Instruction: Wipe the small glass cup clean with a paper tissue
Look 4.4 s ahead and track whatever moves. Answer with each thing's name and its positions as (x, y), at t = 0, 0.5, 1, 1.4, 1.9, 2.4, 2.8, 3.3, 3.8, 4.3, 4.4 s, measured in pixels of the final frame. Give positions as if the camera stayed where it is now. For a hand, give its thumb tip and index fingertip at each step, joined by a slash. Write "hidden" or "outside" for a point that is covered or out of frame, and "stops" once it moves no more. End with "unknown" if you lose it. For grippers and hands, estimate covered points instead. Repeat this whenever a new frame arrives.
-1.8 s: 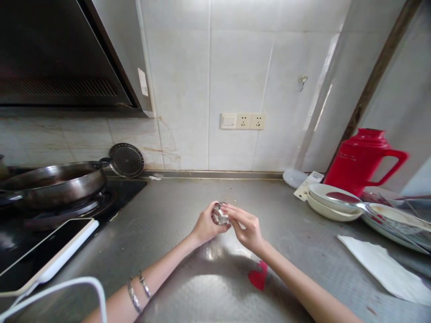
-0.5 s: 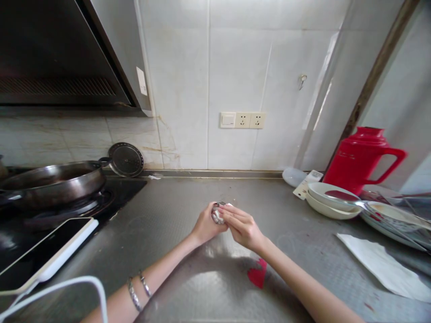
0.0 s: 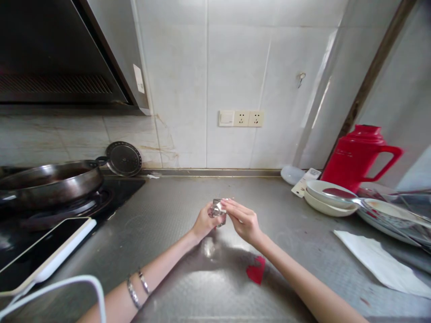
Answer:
small folded white tissue: (222, 208) (224, 202) (226, 201) (224, 200) (222, 195) (227, 194) (225, 200) (226, 203) (223, 205) (222, 206) (218, 212)
left hand: (227, 216)/(224, 206) (227, 217)/(224, 207) (226, 215)/(224, 208) (226, 212)/(223, 208) (225, 209)/(224, 206) (229, 231)/(213, 191) (229, 227)/(219, 201) (229, 231)/(220, 204) stops
right hand: (229, 213)/(219, 208) (232, 208)/(223, 203) (233, 207)/(225, 201) (229, 204)/(223, 201) (222, 224)/(220, 195) (223, 213)/(220, 197) (224, 207)/(219, 201) (228, 204)/(223, 206) (229, 208)/(221, 209) (229, 210)/(221, 210) (227, 215)/(218, 214)

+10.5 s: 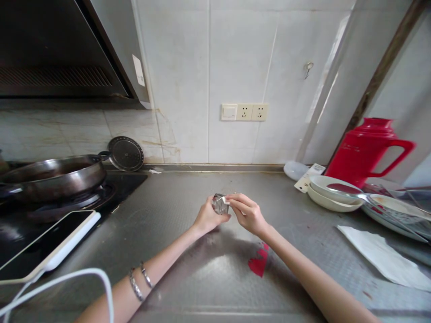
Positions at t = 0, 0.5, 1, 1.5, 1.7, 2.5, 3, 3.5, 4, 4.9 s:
small glass cup: (219, 203) (218, 202) (218, 201) (218, 202) (219, 203) (220, 205) (221, 207) (223, 211) stops
small folded white tissue: (225, 200) (224, 202) (221, 206) (223, 192) (224, 192) (229, 199) (229, 195) (225, 199) (224, 205) (223, 209)
right hand: (232, 208)/(223, 206) (230, 212)/(221, 209) (230, 214)/(220, 212) (226, 216)/(222, 192) (222, 222)/(221, 193) (224, 205)/(219, 197) (231, 194)/(225, 197) (231, 205)/(222, 203) (233, 209)/(221, 207) (230, 211)/(219, 211)

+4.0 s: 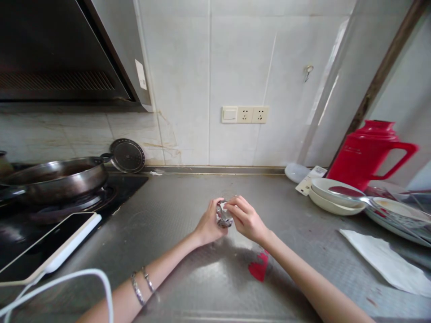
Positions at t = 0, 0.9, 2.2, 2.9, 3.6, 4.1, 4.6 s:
small glass cup: (224, 214) (223, 216) (221, 210) (222, 211) (220, 209) (222, 205) (218, 206)
small folded white tissue: (224, 207) (223, 211) (225, 200) (228, 199) (226, 198) (227, 195) (221, 202)
right hand: (233, 211)/(221, 209) (230, 214)/(219, 213) (232, 205)/(225, 204) (232, 201)/(227, 202) (232, 200)/(226, 200) (233, 201)/(226, 196) (232, 209)/(220, 203)

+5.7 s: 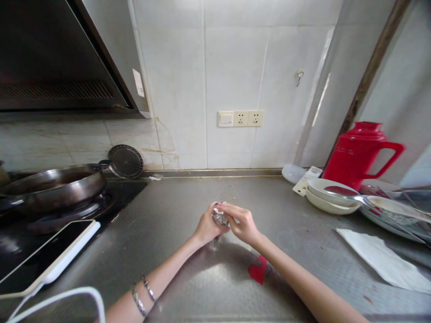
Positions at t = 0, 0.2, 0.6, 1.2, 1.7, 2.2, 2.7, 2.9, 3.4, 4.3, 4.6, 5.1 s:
small glass cup: (220, 215) (223, 216) (220, 214) (220, 214) (220, 213) (217, 210) (218, 211) (221, 215) (220, 211) (220, 209) (217, 207) (220, 209)
small folded white tissue: (218, 211) (226, 204) (218, 216) (218, 212) (220, 210) (216, 214) (215, 216) (218, 209) (224, 204) (226, 203) (222, 209) (226, 198)
left hand: (229, 229)/(223, 206) (229, 233)/(224, 206) (229, 228)/(224, 207) (229, 229)/(224, 205) (230, 226)/(223, 206) (227, 224)/(220, 205) (228, 228)/(222, 206) (229, 229)/(222, 205) (231, 223)/(224, 207) (231, 220)/(223, 208) stops
right hand: (226, 212)/(217, 209) (229, 206)/(222, 204) (227, 219)/(214, 215) (228, 215)/(218, 211) (229, 217)/(218, 212) (229, 219)/(213, 216) (228, 221)/(212, 217) (229, 215)/(216, 210) (232, 210)/(222, 205) (234, 208)/(223, 205) (231, 213)/(220, 209) (231, 210)/(224, 198)

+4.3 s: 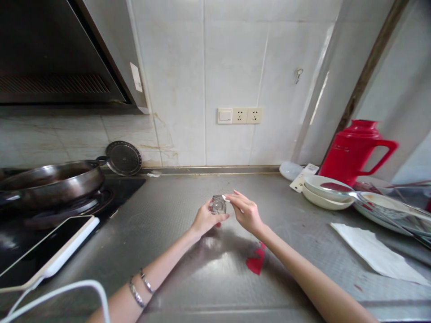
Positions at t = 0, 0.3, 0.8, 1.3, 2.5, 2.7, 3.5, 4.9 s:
left hand: (230, 215)/(222, 203) (228, 213)/(221, 202) (229, 212)/(224, 206) (228, 209)/(224, 213) (229, 224)/(213, 195) (229, 225)/(220, 199) (227, 224)/(218, 200) (227, 224)/(219, 204)
right hand: (233, 204)/(222, 200) (230, 208)/(220, 204) (230, 205)/(223, 194) (220, 226)/(219, 198) (223, 206)/(219, 198) (227, 200)/(222, 199) (230, 204)/(221, 201) (226, 209)/(217, 204)

